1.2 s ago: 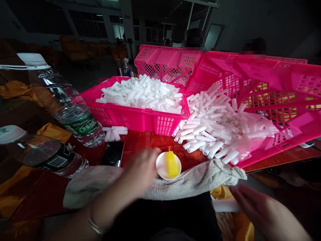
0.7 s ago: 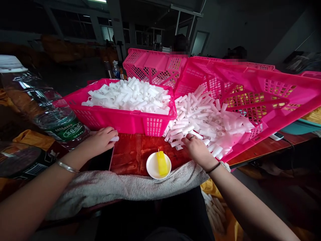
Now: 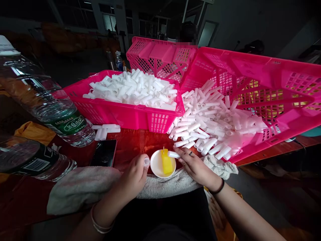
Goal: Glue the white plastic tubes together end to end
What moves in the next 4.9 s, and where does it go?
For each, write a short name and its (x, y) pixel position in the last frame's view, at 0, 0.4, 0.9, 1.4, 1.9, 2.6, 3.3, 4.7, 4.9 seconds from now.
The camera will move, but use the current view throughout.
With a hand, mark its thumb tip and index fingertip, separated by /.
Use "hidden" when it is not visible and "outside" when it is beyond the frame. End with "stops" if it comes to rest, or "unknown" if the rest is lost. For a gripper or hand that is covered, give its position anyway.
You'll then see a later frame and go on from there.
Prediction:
long white plastic tube: (174, 155) (171, 167) (170, 180) (173, 154) (170, 159) (172, 166) (172, 167) (221, 193) hidden
short white plastic tube: (146, 162) (145, 177) (145, 194) (153, 162) (153, 157) (153, 157) (153, 157) hidden hidden
left hand: (145, 165)/(149, 162) (160, 171)/(154, 177) (158, 177)/(153, 192) (167, 183)/(156, 162) (162, 178)/(158, 152) (163, 178)/(158, 154) (163, 179)/(158, 155) (116, 132)/(118, 130) (121, 134)/(121, 133)
right hand: (181, 161)/(173, 150) (178, 175)/(168, 161) (172, 176)/(169, 187) (176, 157)/(171, 151) (175, 160)/(171, 159) (176, 169)/(172, 163) (177, 171)/(173, 165) (215, 169)/(214, 165) (191, 146)/(187, 148)

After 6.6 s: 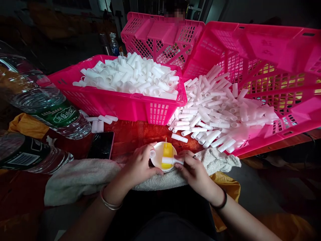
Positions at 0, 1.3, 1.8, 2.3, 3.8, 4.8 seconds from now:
short white plastic tube: (152, 153) (158, 162) hidden hidden hidden hidden
short white plastic tube: (112, 118) (112, 118) (110, 119) (112, 122) (153, 155) (152, 155)
long white plastic tube: (180, 138) (180, 138) (180, 138) (183, 138) (172, 161) (174, 161)
left hand: (163, 173)/(158, 149) (152, 164)/(159, 158) (111, 127)/(113, 122) (113, 123)/(115, 124) (161, 172)/(158, 152) (155, 161)/(155, 152)

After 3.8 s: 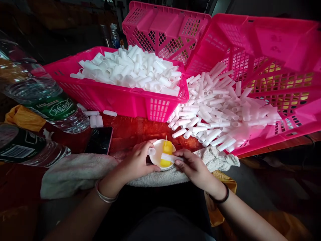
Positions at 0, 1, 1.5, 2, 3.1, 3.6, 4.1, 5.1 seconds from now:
short white plastic tube: (151, 152) (150, 152) (173, 180) hidden hidden hidden hidden hidden
long white plastic tube: (172, 159) (174, 158) (182, 182) hidden hidden hidden hidden hidden
short white plastic tube: (110, 113) (110, 113) (110, 113) (110, 113) (136, 149) (152, 150) stops
long white plastic tube: hidden hidden hidden hidden (170, 150) (170, 153) (168, 160) (174, 154)
left hand: (159, 169)/(157, 149) (153, 158)/(154, 149) (175, 185)/(174, 184) (127, 125)/(128, 120) (133, 154)/(137, 152) (160, 170)/(158, 142) (159, 170)/(157, 144) (152, 155)/(154, 148)
right hand: (177, 161)/(173, 154) (179, 164)/(176, 157) (182, 170)/(186, 184) (225, 181)/(226, 171) (176, 154)/(170, 150) (176, 157)/(171, 152) (174, 166)/(168, 164) (181, 160)/(180, 153)

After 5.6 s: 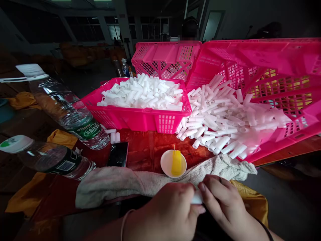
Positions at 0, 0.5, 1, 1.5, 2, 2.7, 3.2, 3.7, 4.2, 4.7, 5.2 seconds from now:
long white plastic tube: (201, 196) (251, 212) hidden hidden hidden hidden hidden hidden hidden hidden hidden
short white plastic tube: hidden hidden (152, 146) (163, 161) (164, 160) (164, 160) (164, 158) (178, 175) (212, 214) hidden hidden
long white plastic tube: hidden hidden (191, 154) (182, 156) (180, 162) (180, 168) (180, 168) (190, 173) (221, 213) hidden hidden
short white plastic tube: hidden hidden (131, 133) (131, 133) (131, 133) (131, 133) (131, 133) (131, 133) (131, 133) (132, 130) (151, 156)
long white plastic tube: hidden hidden hidden hidden hidden hidden hidden hidden hidden (205, 144) (183, 156)
left hand: (200, 207)/(198, 206) (127, 137)/(121, 134) (149, 147)/(152, 144) (171, 178)/(165, 154) (173, 178)/(166, 152) (173, 178)/(167, 153) (172, 176)/(166, 154) (178, 179)/(179, 174) (230, 234)/(229, 230) (134, 131)/(127, 127) (149, 158)/(152, 157)
right hand: (198, 183)/(203, 198) (218, 162)/(216, 159) (195, 155)/(196, 154) (185, 159)/(180, 156) (186, 164)/(183, 163) (187, 170)/(184, 169) (191, 175)/(184, 176) (196, 167)/(194, 174) (222, 200)/(218, 211) (211, 148)/(204, 148) (189, 161)/(186, 156)

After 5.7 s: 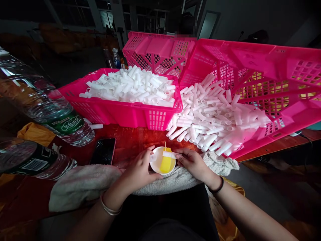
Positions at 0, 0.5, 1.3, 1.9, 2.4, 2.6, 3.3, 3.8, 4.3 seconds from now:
short white plastic tube: (152, 157) (151, 157) (151, 158) (151, 157) (151, 155) (153, 159) (164, 178) (186, 237) hidden
long white plastic tube: (171, 155) (170, 162) (170, 165) (171, 165) (170, 166) (176, 159) (180, 177) (197, 234) (249, 226)
left hand: (160, 176)/(156, 149) (160, 175)/(156, 152) (160, 176)/(155, 152) (161, 176)/(154, 153) (162, 175)/(154, 152) (153, 159)/(155, 156) (162, 181)/(163, 171) (190, 232)/outside (116, 135)/(112, 130)
right hand: (176, 156)/(172, 152) (175, 167)/(170, 163) (174, 168)/(172, 166) (175, 168)/(174, 167) (177, 175)/(172, 176) (181, 166)/(180, 159) (180, 184)/(174, 179) (188, 209)/(204, 235) (256, 203)/(254, 197)

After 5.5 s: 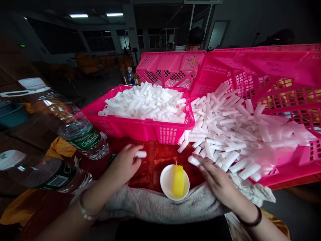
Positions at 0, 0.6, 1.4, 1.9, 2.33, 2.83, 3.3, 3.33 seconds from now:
short white plastic tube: (141, 155) (156, 175) (161, 176) (162, 177) (163, 177) (162, 177) (158, 174) (156, 174)
long white plastic tube: (196, 162) (183, 175) (181, 187) (182, 192) (182, 189) (180, 189) hidden hidden
left hand: (136, 157)/(142, 147) (156, 180)/(158, 173) (173, 202)/(166, 169) (173, 202)/(167, 170) (173, 202)/(167, 171) (174, 201)/(167, 169) (166, 186)/(161, 175) (162, 183)/(159, 174)
right hand: (201, 168)/(192, 157) (192, 181)/(183, 175) (189, 195)/(181, 192) (188, 194)/(185, 190) (189, 193)/(185, 189) (191, 198)/(184, 194) (206, 172)/(195, 172) (205, 172)/(195, 174)

